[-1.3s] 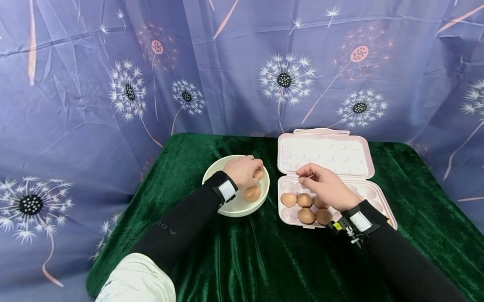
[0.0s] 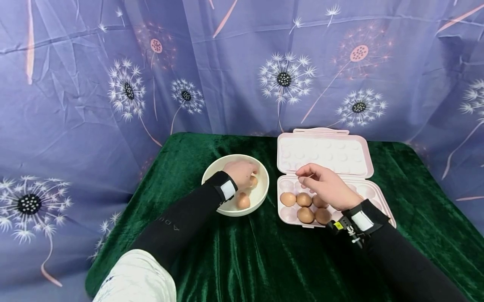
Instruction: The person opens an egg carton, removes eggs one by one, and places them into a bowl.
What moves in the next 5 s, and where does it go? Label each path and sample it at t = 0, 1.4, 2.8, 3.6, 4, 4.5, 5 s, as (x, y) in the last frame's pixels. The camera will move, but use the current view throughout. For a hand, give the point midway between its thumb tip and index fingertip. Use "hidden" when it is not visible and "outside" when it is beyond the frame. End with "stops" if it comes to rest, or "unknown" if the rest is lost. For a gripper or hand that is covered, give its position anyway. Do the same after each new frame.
brown egg: (287, 199) (286, 199) (285, 196) (280, 187) stops
left hand: (256, 179) (283, 193) (282, 191) (284, 185) stops
right hand: (301, 177) (288, 196) (286, 196) (280, 186) stops

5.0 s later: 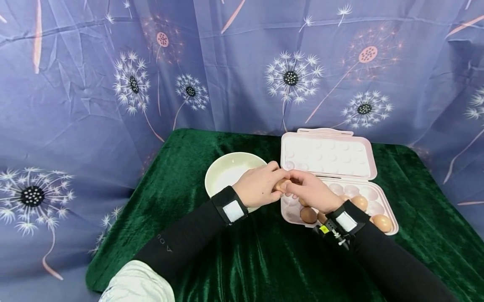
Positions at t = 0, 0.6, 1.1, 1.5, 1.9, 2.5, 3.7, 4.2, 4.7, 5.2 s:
brown egg: (283, 185) (274, 182) (258, 173) (249, 173) hidden hidden hidden (237, 174) stops
left hand: (288, 185) (279, 182) (262, 177) (251, 173) (244, 168) (244, 175) (280, 176) (295, 189) (301, 193) (297, 197)
right hand: (284, 184) (285, 181) (287, 183) (287, 184) (288, 186) (288, 187) (290, 186) (298, 187) (302, 192) (302, 199)

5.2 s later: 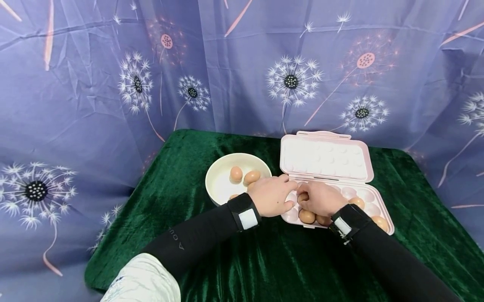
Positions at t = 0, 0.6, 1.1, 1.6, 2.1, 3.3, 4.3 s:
brown egg: (304, 199) (305, 198) (305, 194) (297, 188) (294, 184) (281, 181) (246, 171)
left hand: (296, 197) (295, 195) (295, 189) (297, 183) (296, 185) (285, 183) (247, 173)
right hand: (302, 199) (303, 200) (303, 186) (296, 180) (294, 175) (292, 179) (295, 184)

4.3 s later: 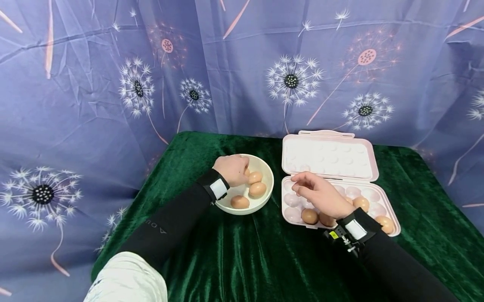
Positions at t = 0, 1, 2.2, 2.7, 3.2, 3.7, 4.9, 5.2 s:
brown egg: (246, 172) (246, 178) hidden (238, 189) stops
left hand: (247, 174) (242, 185) (279, 179) (298, 191) (310, 202) (308, 205) (307, 204) (309, 199)
right hand: (295, 184) (297, 187) (299, 187) (305, 188) (312, 193) (318, 198) (319, 197) (314, 192)

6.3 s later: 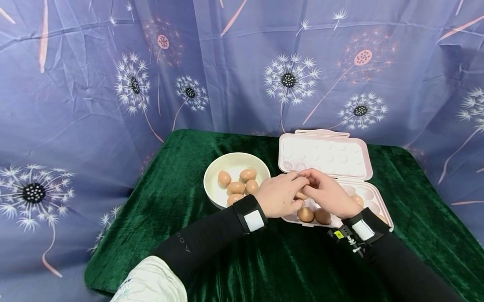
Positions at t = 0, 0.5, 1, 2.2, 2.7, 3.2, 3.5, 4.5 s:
brown egg: (302, 193) (300, 193) (296, 193) (243, 168) hidden hidden hidden hidden
left hand: (308, 192) (304, 194) (300, 195) (246, 161) (242, 170) (240, 175) (241, 175) (256, 167)
right hand: (301, 182) (299, 182) (295, 183) (301, 187) (300, 189) stops

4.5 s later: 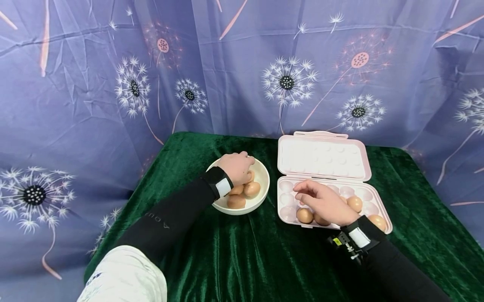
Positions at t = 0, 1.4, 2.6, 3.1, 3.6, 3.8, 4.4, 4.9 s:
brown egg: hidden hidden (336, 201) (335, 203) (334, 203) (334, 203) (328, 197) (316, 195)
left hand: (255, 168) (296, 195) (311, 206) (309, 207) (309, 209) (309, 209) (309, 205) (313, 199)
right hand: (299, 193) (305, 191) (332, 197) (334, 205) (334, 205) (333, 204) (326, 193) (312, 186)

